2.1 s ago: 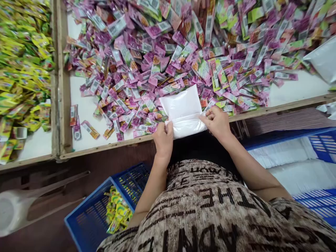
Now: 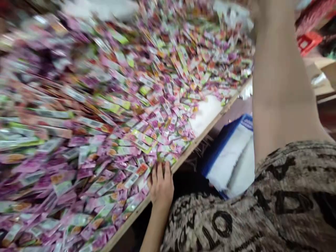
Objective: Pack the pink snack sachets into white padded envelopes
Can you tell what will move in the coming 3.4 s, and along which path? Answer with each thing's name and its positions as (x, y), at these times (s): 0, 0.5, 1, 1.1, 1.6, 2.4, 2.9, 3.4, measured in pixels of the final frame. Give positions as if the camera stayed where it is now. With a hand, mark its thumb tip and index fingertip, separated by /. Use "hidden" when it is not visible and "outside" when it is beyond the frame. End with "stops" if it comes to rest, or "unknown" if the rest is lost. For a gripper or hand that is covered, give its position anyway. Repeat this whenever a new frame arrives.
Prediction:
stack of white padded envelopes: hidden (218, 172) (218, 172) (218, 172) (218, 175) (220, 172) (231, 178) (237, 176)
left hand: (169, 174)/(167, 160) (173, 177)/(169, 165) (172, 178)/(169, 167) (172, 177)/(169, 167) (172, 177)/(169, 167) (172, 178)/(170, 166) (217, 191)/(219, 171) (236, 171)/(238, 176)

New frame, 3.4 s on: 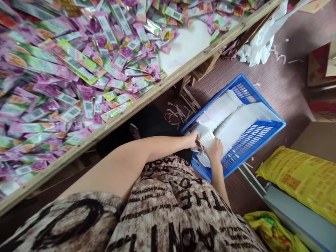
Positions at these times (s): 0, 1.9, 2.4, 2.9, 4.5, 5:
stack of white padded envelopes: (206, 139) hidden outside stops
white paper strip: hidden hidden hidden (199, 119) (190, 112) (172, 101)
right hand: (204, 144)/(213, 140) (214, 134)/(213, 133) (190, 127)/(190, 125) (200, 117)/(201, 118) (190, 115)/(198, 106) unknown

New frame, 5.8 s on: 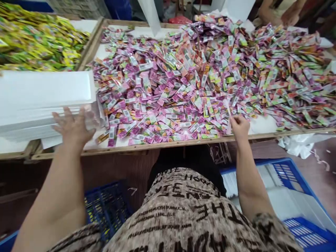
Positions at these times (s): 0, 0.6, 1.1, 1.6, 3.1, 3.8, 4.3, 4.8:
stack of white padded envelopes: (46, 102) (88, 102) stops
bunch of green and pink sachets: hidden hidden (210, 110) (209, 109) (210, 100) (193, 125) (190, 143) (190, 130)
left hand: (101, 128)/(86, 110) (175, 140)/(178, 138) (183, 142)/(185, 140) (182, 141)/(185, 139) (195, 113)/(195, 113) (199, 124)/(197, 123) (200, 149)/(191, 149) (201, 126)/(199, 125)
right hand: (232, 117)/(232, 119) (224, 146)/(224, 149) (214, 127)/(211, 124) (211, 121)/(213, 123) (206, 86)/(205, 91) (206, 118)/(204, 111) (221, 134)/(219, 134) (212, 121)/(214, 122)

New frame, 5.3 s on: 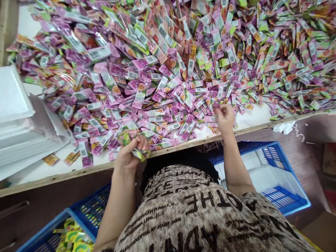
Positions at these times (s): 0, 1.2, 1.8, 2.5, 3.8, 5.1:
bunch of green and pink sachets: (134, 144) (123, 151) (122, 152) (136, 147) (116, 152) (116, 152)
small bunch of pink sachets: hidden (192, 135) (182, 138) (191, 126) hidden hidden
left hand: (140, 141)/(140, 144) (121, 146)/(126, 148) (124, 149)/(129, 148) (150, 146)/(150, 140) (111, 150)/(112, 146) (116, 149)/(117, 145)
right hand: (213, 110)/(213, 111) (195, 133)/(188, 129) (183, 141)/(181, 139) (180, 129)/(185, 127) (190, 132)/(187, 132) (157, 36)/(165, 34)

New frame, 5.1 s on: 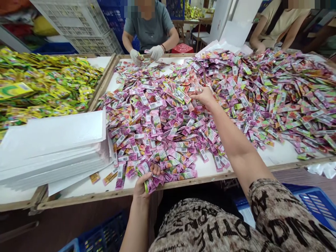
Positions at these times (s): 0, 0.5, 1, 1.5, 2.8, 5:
bunch of green and pink sachets: (150, 176) (151, 176) (151, 176) hidden (168, 172) hidden
small bunch of red-pink sachets: (195, 90) (215, 106) (211, 101) (214, 143) hidden hidden
right hand: (192, 95)/(198, 93) (212, 114)/(218, 114) (210, 104)/(212, 103) (209, 134)/(212, 134) (225, 158)/(221, 159) (215, 103)/(218, 103)

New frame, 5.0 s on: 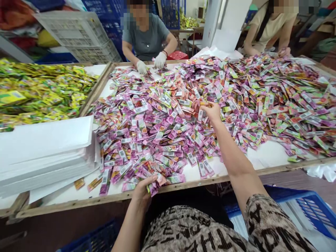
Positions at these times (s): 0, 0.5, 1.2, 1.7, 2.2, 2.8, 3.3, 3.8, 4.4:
bunch of green and pink sachets: hidden (153, 179) (152, 181) (155, 181) (156, 182) (179, 182) (178, 172) (177, 174) (176, 177)
bunch of orange and pink sachets: (203, 108) (204, 87) (230, 128) (210, 164) (244, 138) (204, 154) (199, 156) (211, 162) (224, 138)
right hand: (201, 106)/(204, 106) (195, 91)/(199, 89) (226, 130)/(227, 125) (205, 167)/(207, 162) (243, 130)/(242, 135) (205, 143)/(200, 145) (193, 162)/(196, 147) (210, 152)/(210, 153) (219, 136)/(219, 132)

